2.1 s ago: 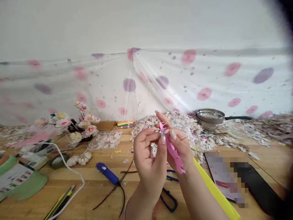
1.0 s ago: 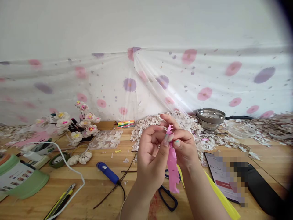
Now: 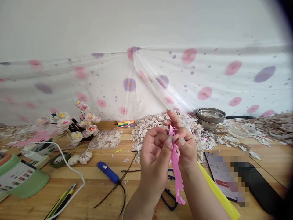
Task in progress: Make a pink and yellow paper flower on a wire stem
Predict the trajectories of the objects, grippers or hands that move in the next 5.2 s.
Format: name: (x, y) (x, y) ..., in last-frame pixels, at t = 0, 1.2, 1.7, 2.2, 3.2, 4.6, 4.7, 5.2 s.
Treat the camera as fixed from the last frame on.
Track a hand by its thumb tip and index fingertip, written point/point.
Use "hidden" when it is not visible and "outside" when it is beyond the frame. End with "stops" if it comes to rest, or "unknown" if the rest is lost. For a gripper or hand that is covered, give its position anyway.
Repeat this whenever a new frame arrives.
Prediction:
pink paper strip: (176, 165) (174, 156) (175, 157) (178, 160) (178, 165) (173, 169) (172, 165) (171, 158)
left hand: (173, 138)/(167, 132) (170, 145)/(167, 127) (170, 146)/(167, 128) (172, 147)/(170, 131) (173, 149)/(170, 132) (168, 142)/(166, 127) stops
right hand: (176, 141)/(174, 144) (174, 139)/(177, 150) (176, 140)/(174, 146) (178, 136)/(185, 153) (176, 138)/(183, 158) (169, 141)/(180, 158) (170, 140)/(178, 156) (168, 135)/(176, 150)

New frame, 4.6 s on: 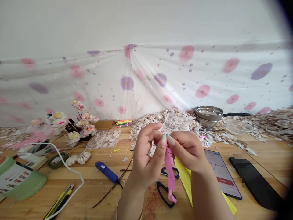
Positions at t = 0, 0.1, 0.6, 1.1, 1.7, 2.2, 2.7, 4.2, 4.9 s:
pink paper strip: (169, 167) (168, 164) (168, 156) (164, 155) hidden hidden (171, 160) (170, 154) (170, 153)
right hand: (166, 139)/(177, 157) (167, 139)/(175, 155) (165, 134)/(173, 149) (166, 137)/(168, 144) (166, 136)/(169, 142) (165, 135)/(169, 142) (168, 131)/(174, 146) (170, 129)/(174, 148) (165, 132)/(172, 146)

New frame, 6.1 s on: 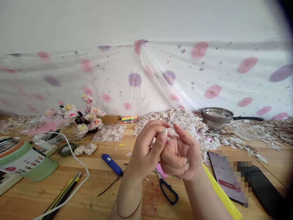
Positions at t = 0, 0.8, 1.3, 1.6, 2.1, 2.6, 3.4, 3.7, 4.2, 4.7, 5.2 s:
left hand: (163, 132)/(171, 135) (168, 133)/(157, 148) (169, 139)/(155, 150) (163, 127)/(158, 148) (177, 136)/(163, 147) (167, 130)/(169, 147) (162, 139)/(163, 149) (173, 136)/(167, 147) (179, 145)/(164, 149) (175, 136)/(164, 147) (160, 127)/(164, 148)
right hand: (171, 123)/(180, 153) (174, 121)/(178, 164) (171, 122)/(175, 165) (179, 119)/(177, 161) (178, 120)/(174, 162) (179, 120)/(175, 155) (173, 123)/(170, 151) (174, 123)/(176, 159) (175, 123)/(176, 155) (173, 123)/(176, 165) (174, 121)/(166, 156)

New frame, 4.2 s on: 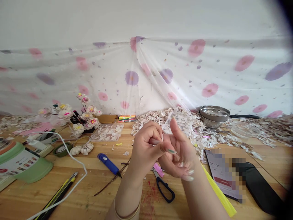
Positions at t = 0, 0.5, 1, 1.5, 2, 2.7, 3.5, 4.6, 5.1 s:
left hand: (172, 144)/(158, 148) (170, 134)/(159, 146) (154, 126)/(159, 147) (167, 130)/(157, 148) (166, 130)/(160, 148) (160, 127)/(165, 141) (171, 135)/(155, 144) (171, 135)/(157, 145) (154, 130)/(153, 126)
right hand: (171, 121)/(170, 155) (169, 121)/(170, 164) (170, 119)/(160, 155) (167, 120)/(158, 166) (171, 117)/(161, 152) (173, 119)/(176, 148) (168, 122)/(168, 154) (173, 120)/(162, 145) (182, 123)/(184, 136)

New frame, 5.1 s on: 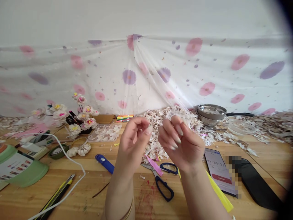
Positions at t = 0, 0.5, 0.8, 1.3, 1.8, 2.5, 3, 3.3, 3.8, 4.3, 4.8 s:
left hand: (153, 129)/(151, 125) (180, 142)/(188, 145) (178, 139)/(184, 147) (176, 139)/(183, 151) (182, 140)/(186, 151) (182, 145)/(187, 156) (179, 148)/(185, 159) (178, 148)/(184, 163) (182, 147)/(190, 160) (182, 146)/(197, 158) (184, 147)/(187, 159)
right hand: (181, 122)/(183, 135) (181, 123)/(179, 134) (177, 124)/(176, 137) (176, 127)/(173, 136) (175, 127)/(177, 138) (180, 130)/(178, 142) (178, 132)/(177, 145) (178, 132)/(176, 147) (180, 130)/(179, 145) (185, 128)/(180, 143) (181, 130)/(179, 143)

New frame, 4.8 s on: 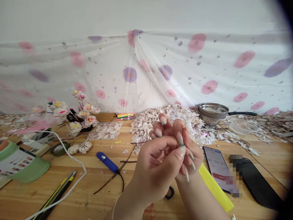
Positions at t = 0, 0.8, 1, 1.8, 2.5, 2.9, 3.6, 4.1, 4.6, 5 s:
left hand: (186, 146)/(189, 159) (184, 145)/(188, 159) (184, 146)/(186, 160) (183, 146)/(188, 159) (179, 144)/(189, 160) (182, 144)/(188, 158) (182, 145)/(187, 157) (181, 143)/(187, 156) (185, 145)/(185, 165) (174, 135)/(172, 168)
right hand: (184, 129)/(181, 142) (184, 127)/(180, 141) (184, 129)/(181, 144) (186, 128)/(182, 142) (184, 130)/(179, 142) (183, 129)/(179, 143) (184, 130)/(180, 144) (184, 125)/(180, 141) (184, 122)/(180, 137) (179, 124)/(175, 137)

